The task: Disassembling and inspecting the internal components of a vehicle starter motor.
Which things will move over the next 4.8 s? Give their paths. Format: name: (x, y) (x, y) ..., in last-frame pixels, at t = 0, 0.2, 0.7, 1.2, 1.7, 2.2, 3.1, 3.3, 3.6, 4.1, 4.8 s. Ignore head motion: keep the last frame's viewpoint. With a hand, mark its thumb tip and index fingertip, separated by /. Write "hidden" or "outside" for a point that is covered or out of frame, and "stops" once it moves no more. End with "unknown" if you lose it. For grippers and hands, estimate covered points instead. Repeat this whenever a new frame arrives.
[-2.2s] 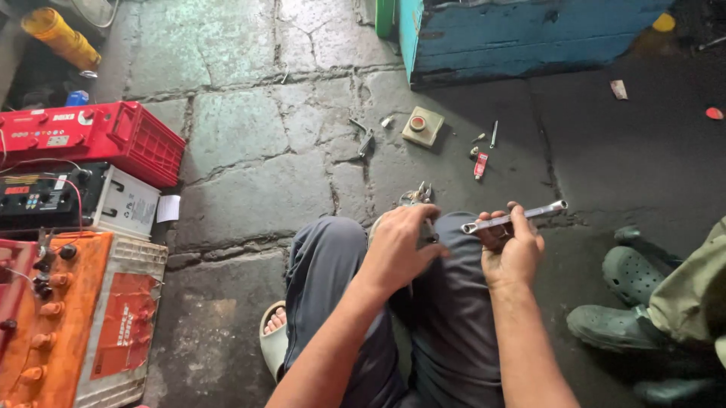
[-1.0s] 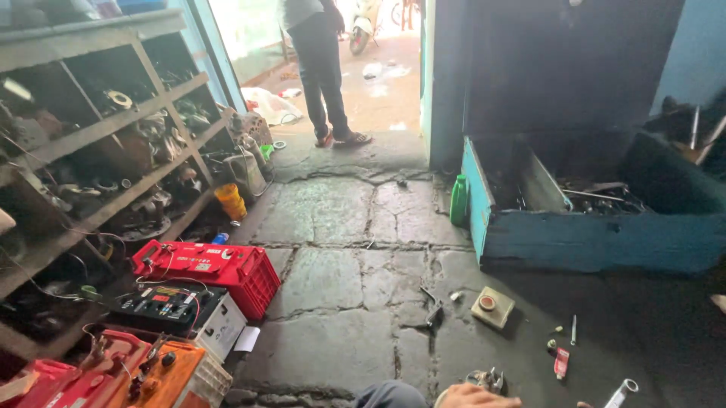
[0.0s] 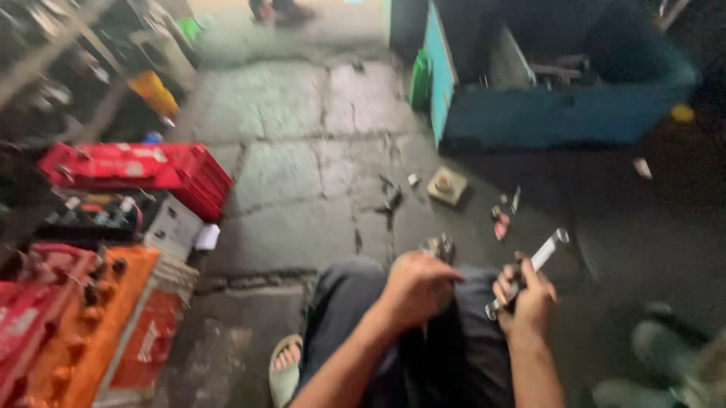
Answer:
silver double-ended ring spanner: (528, 273) (528, 270) (525, 271) (522, 273) (552, 273) (567, 312) (488, 311) (479, 309) (437, 284) (426, 249) (503, 298)
grey cylindrical starter motor: (429, 261) (429, 261) (429, 261) (429, 261) (429, 261) (429, 261) (429, 261) (429, 261) (378, 286) (406, 287) (415, 295)
long thin through bolt: hidden hidden hidden (434, 230) (328, 260) hidden hidden hidden (360, 327) (360, 327) hidden
left hand: (451, 292)/(457, 283) (458, 287)/(455, 272) (462, 285)/(456, 278) (459, 215)/(455, 190) (326, 230)/(325, 232) (349, 279)/(340, 275) (372, 284)/(369, 287) (374, 285)/(370, 290) (379, 276)/(375, 292) (386, 312)/(399, 309) (399, 331)/(410, 322)
right hand: (529, 263)/(517, 259) (530, 260)/(519, 255) (526, 260)/(516, 256) (524, 262)/(513, 258) (550, 272)/(540, 271) (579, 291)/(569, 284) (492, 296)/(474, 295) (475, 298)/(464, 296) (421, 296)/(437, 271) (429, 274)/(411, 252) (505, 276)/(476, 284)

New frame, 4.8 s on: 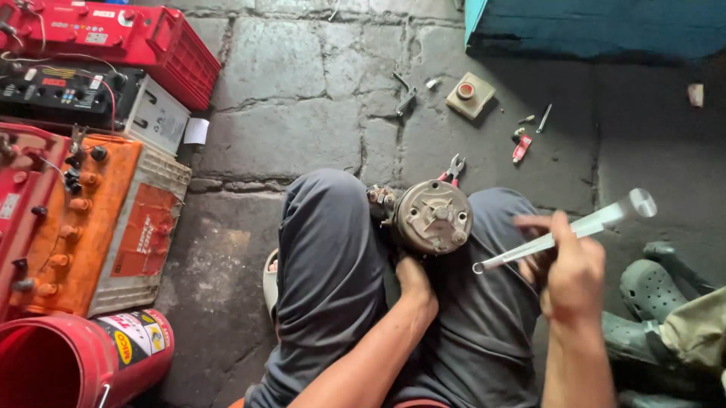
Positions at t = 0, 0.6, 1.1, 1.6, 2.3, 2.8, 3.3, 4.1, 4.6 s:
silver double-ended ring spanner: (550, 240) (451, 327) (416, 317) (401, 299) (420, 314) (509, 254) (400, 194) (520, 270) (356, 241)
grey cylindrical starter motor: (431, 218) (442, 223) (442, 223) (452, 224) (451, 223) (454, 227) (447, 229) stops
long thin through bolt: (437, 244) (437, 244) (437, 244) (461, 251) (445, 253) (439, 258) (445, 261) (446, 253) hidden
left hand: (406, 249)/(417, 241) (452, 261)/(458, 273) (452, 249)/(443, 251) (453, 251)/(472, 199) (456, 237)/(463, 189) (437, 223)/(438, 188) (308, 192)/(326, 177) (432, 254)/(438, 239) (432, 268)/(440, 247)
right hand: (560, 215)/(518, 220) (449, 342)/(461, 300) (415, 306)/(403, 308) (403, 290)/(391, 298) (423, 306)/(408, 324) (552, 257)/(545, 251) (379, 166)/(384, 159) (579, 281)/(562, 270) (369, 255)/(366, 248)

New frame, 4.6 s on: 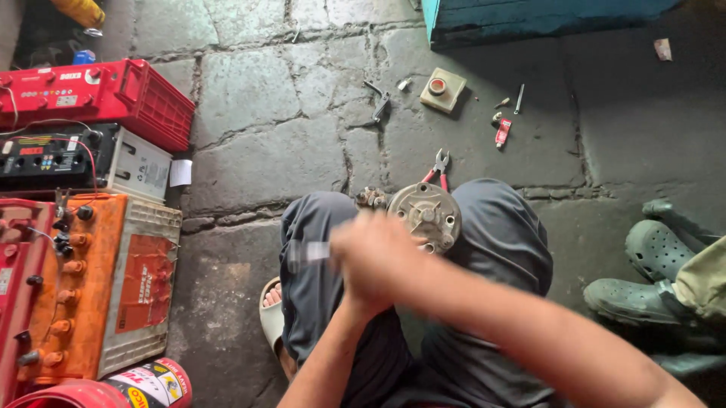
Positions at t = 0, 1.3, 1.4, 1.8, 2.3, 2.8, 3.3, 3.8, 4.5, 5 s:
silver double-ended ring spanner: (340, 249) (511, 220) (508, 212) (505, 211) (503, 214) stops
left hand: (419, 262)/(422, 240) (424, 245)/(409, 248) (426, 246)/(409, 247) (429, 249)/(408, 242) (424, 249)/(409, 239) (426, 247)/(409, 244) (423, 252)/(414, 237) (428, 250)/(407, 246) (429, 251)/(409, 247) (424, 253)/(412, 242)
right hand: (355, 261)/(351, 254) (541, 183)/(523, 204) (539, 179)/(521, 200) (532, 175)/(516, 198) (533, 178)/(513, 201) stops

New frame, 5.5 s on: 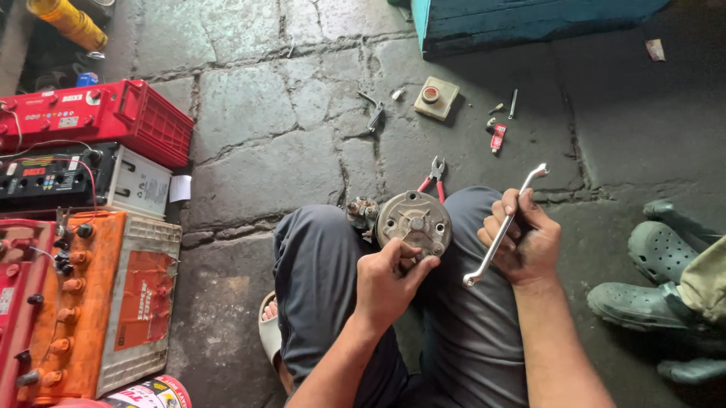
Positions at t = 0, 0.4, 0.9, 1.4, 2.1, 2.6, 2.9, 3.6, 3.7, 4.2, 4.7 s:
left hand: (433, 259)/(417, 252) (429, 262)/(409, 257) (426, 263)/(418, 252) (431, 262)/(413, 256) (431, 261)/(412, 253) (432, 264)/(419, 249) (430, 265)/(418, 244) (424, 263)/(411, 232) (428, 262)/(407, 229) stops

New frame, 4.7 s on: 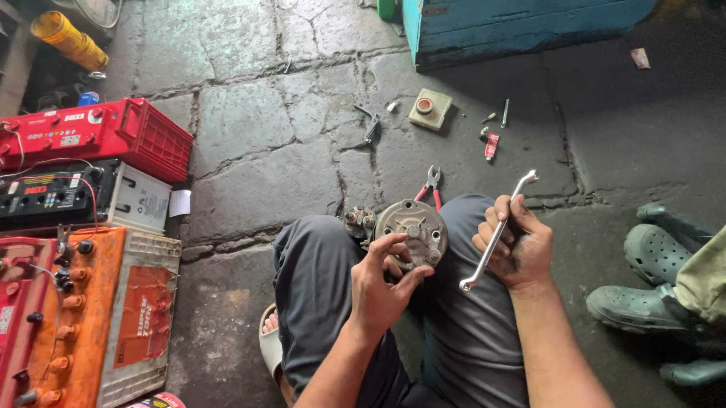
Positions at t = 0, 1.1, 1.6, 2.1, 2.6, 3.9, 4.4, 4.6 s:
left hand: (426, 269)/(400, 234) (422, 272)/(391, 227) (420, 272)/(395, 227) (419, 274)/(390, 236) (398, 281)/(385, 238) (393, 279)/(394, 243) (396, 270)/(394, 246) (414, 272)/(415, 247)

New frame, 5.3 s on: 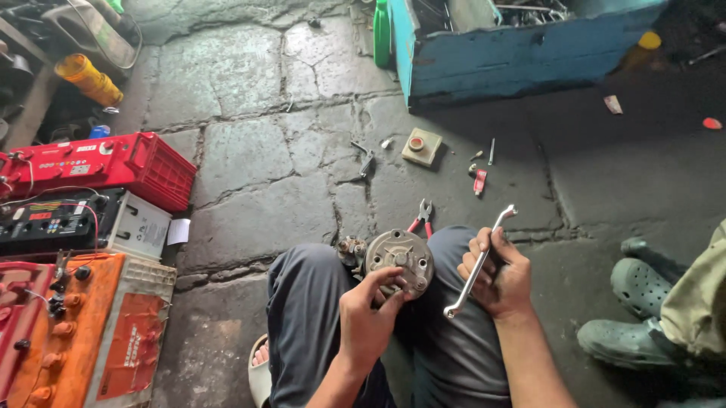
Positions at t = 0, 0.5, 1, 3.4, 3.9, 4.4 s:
long thin through bolt: (403, 287) (420, 269) (376, 265) hidden hidden (298, 265)
left hand: (404, 294)/(400, 269) (423, 278)/(414, 260) (365, 248)/(356, 239) (341, 294)/(335, 296) (340, 295)/(336, 294) (294, 260)/(286, 259)

